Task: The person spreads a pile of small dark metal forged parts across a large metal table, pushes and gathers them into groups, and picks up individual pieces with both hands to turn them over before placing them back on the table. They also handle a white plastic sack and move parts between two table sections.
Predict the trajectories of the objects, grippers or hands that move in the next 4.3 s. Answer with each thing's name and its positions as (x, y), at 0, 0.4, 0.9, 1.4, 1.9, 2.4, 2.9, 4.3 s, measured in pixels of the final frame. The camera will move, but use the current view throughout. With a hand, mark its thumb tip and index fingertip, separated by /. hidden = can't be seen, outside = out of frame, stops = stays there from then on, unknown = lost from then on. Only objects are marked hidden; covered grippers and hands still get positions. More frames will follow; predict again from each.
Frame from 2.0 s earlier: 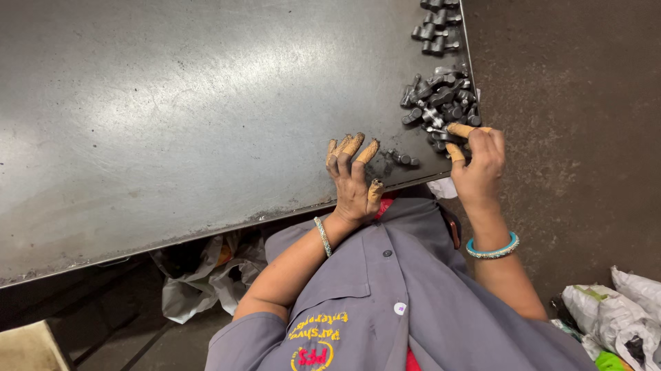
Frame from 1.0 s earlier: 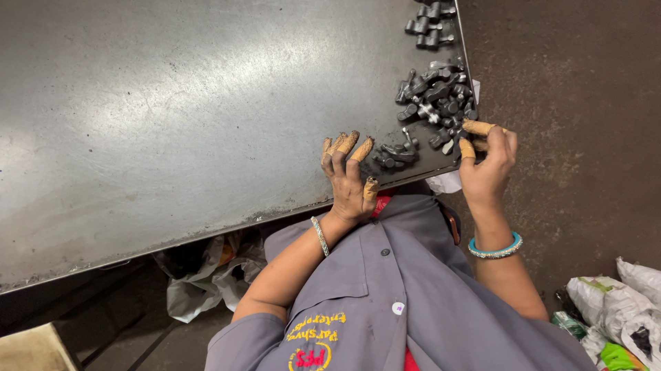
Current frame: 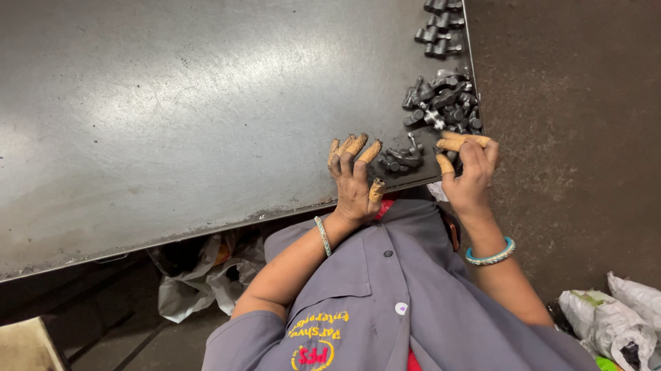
small dark metal forged part: hidden hidden (416, 125) (416, 125) (416, 125) (414, 123) (449, 15) hidden
right hand: (440, 158)/(445, 148) (437, 130)/(453, 118) (450, 140)/(468, 126) (449, 151)/(451, 138) (429, 133)/(422, 112) (416, 132)/(416, 116) (457, 18)/outside (470, 103)/(460, 85)

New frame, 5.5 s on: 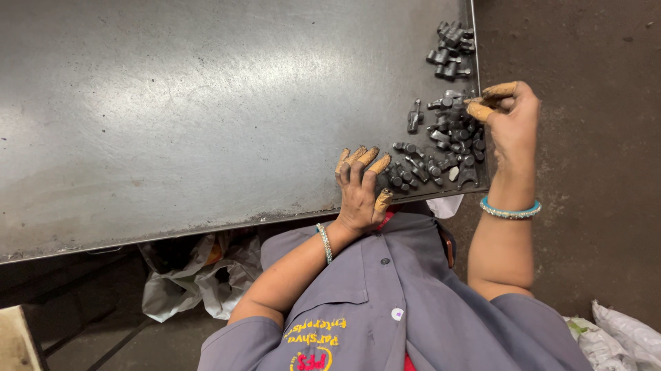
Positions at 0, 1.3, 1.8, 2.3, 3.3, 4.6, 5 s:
small dark metal forged part: hidden hidden hidden hidden hidden (454, 93) (484, 104)
right hand: (475, 107)/(489, 92) (436, 143)/(448, 138) (459, 139)/(480, 121) (488, 116)/(488, 111) (457, 123)/(463, 115) (447, 98)/(460, 80) (491, 108)/(508, 92)

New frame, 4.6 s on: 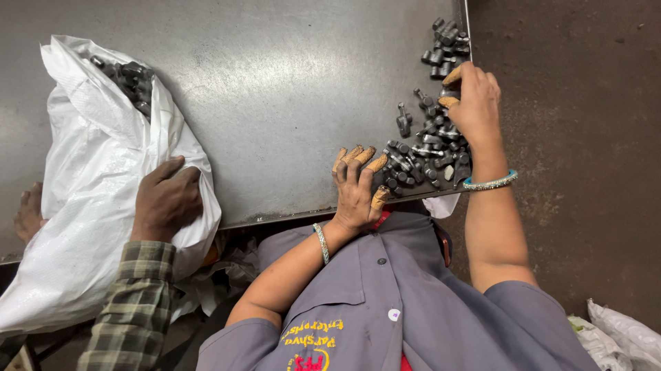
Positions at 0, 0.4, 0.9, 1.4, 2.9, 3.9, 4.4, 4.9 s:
small dark metal forged part: (450, 93) (479, 103) (463, 119) (451, 122) hidden hidden hidden hidden
small dark metal forged part: hidden hidden hidden hidden (467, 146) (482, 94) hidden hidden
right hand: (443, 98)/(456, 81) (486, 108)/(503, 92) (476, 122)/(486, 100) (461, 124)/(464, 111) (443, 150)/(464, 132) (475, 101)/(485, 88) (470, 101)/(470, 78) (471, 115)/(476, 101)

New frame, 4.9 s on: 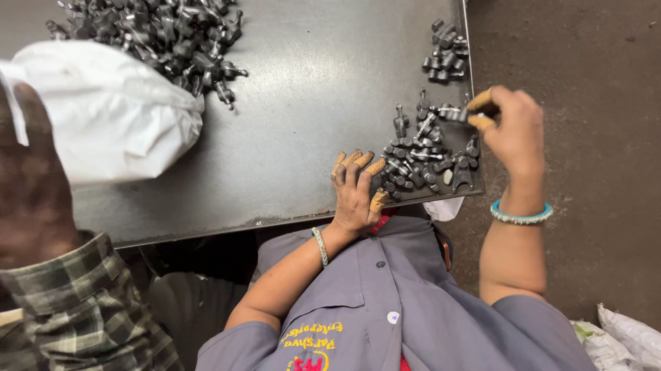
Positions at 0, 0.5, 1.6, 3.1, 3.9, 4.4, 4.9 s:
small dark metal forged part: (467, 115) (458, 43) hidden hidden hidden hidden hidden
small dark metal forged part: hidden hidden hidden (468, 163) (476, 139) (479, 123) (447, 100)
left hand: (385, 193)/(373, 168) (384, 194)/(372, 169) (380, 194)/(370, 168) (343, 143)/(331, 124) (280, 47)/outside (295, 61)/outside (296, 58)/outside
right hand: (472, 118)/(477, 104) (459, 49)/(459, 41) (471, 132)/(475, 117) (462, 171)/(468, 152) (462, 144)/(477, 128) (489, 132)/(488, 114) (462, 106)/(467, 88)

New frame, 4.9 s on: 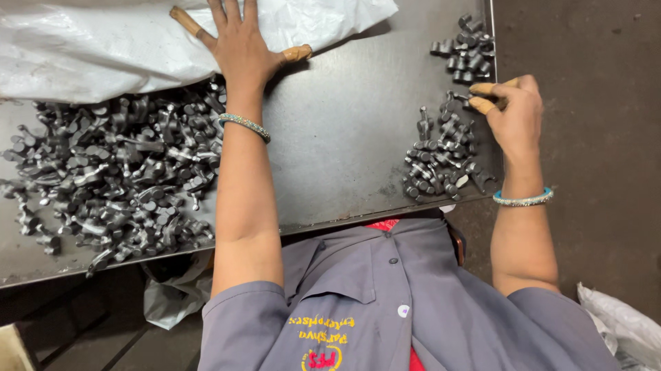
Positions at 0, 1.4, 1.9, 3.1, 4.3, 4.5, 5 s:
pile of dark metal forged parts: (441, 157) (431, 171) (433, 178) (460, 169) stops
handful of dark metal forged parts: (466, 52) (466, 52) (466, 52) (466, 52) (466, 52) (452, 47) (455, 103)
right hand: (474, 103)/(479, 85) (408, 150)/(419, 137) (438, 147)/(444, 140) (381, 200)/(373, 177) (459, 93)/(470, 71) (425, 55)/(438, 28) (430, 113)/(438, 95)

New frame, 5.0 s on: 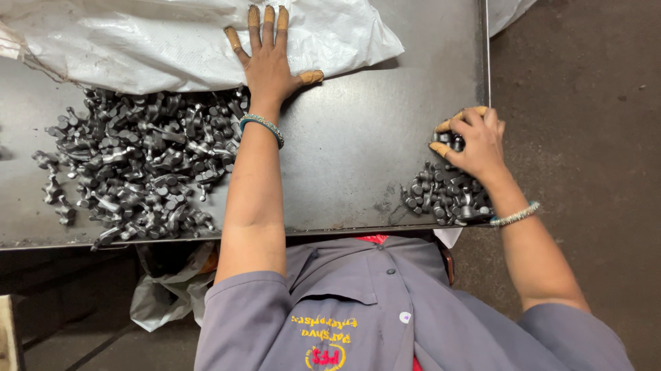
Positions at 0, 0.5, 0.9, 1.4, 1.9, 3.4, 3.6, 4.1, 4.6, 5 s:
white plastic sack: (196, 43) (241, 29) (246, 19) outside (393, 15) (410, 69) (418, 68) (340, 94) (311, 57) (288, 34)
left hand: (327, 82)/(283, 1) (312, 51)/(305, 40) (252, 38)/(214, 31) outside (280, 20)/outside (331, 102)/(338, 82) (377, 128)/(385, 133) (289, 148)/(291, 144) (231, 133)/(251, 112) (268, 164)/(245, 143)
right hand: (432, 147)/(441, 131) (436, 139)/(445, 112) (377, 47)/outside (412, 24)/outside (404, 130)/(393, 122) (461, 73)/(445, 64) (509, 46)/(489, 38) (461, 102)/(460, 94) (344, 133)/(331, 111) (350, 105)/(363, 80)

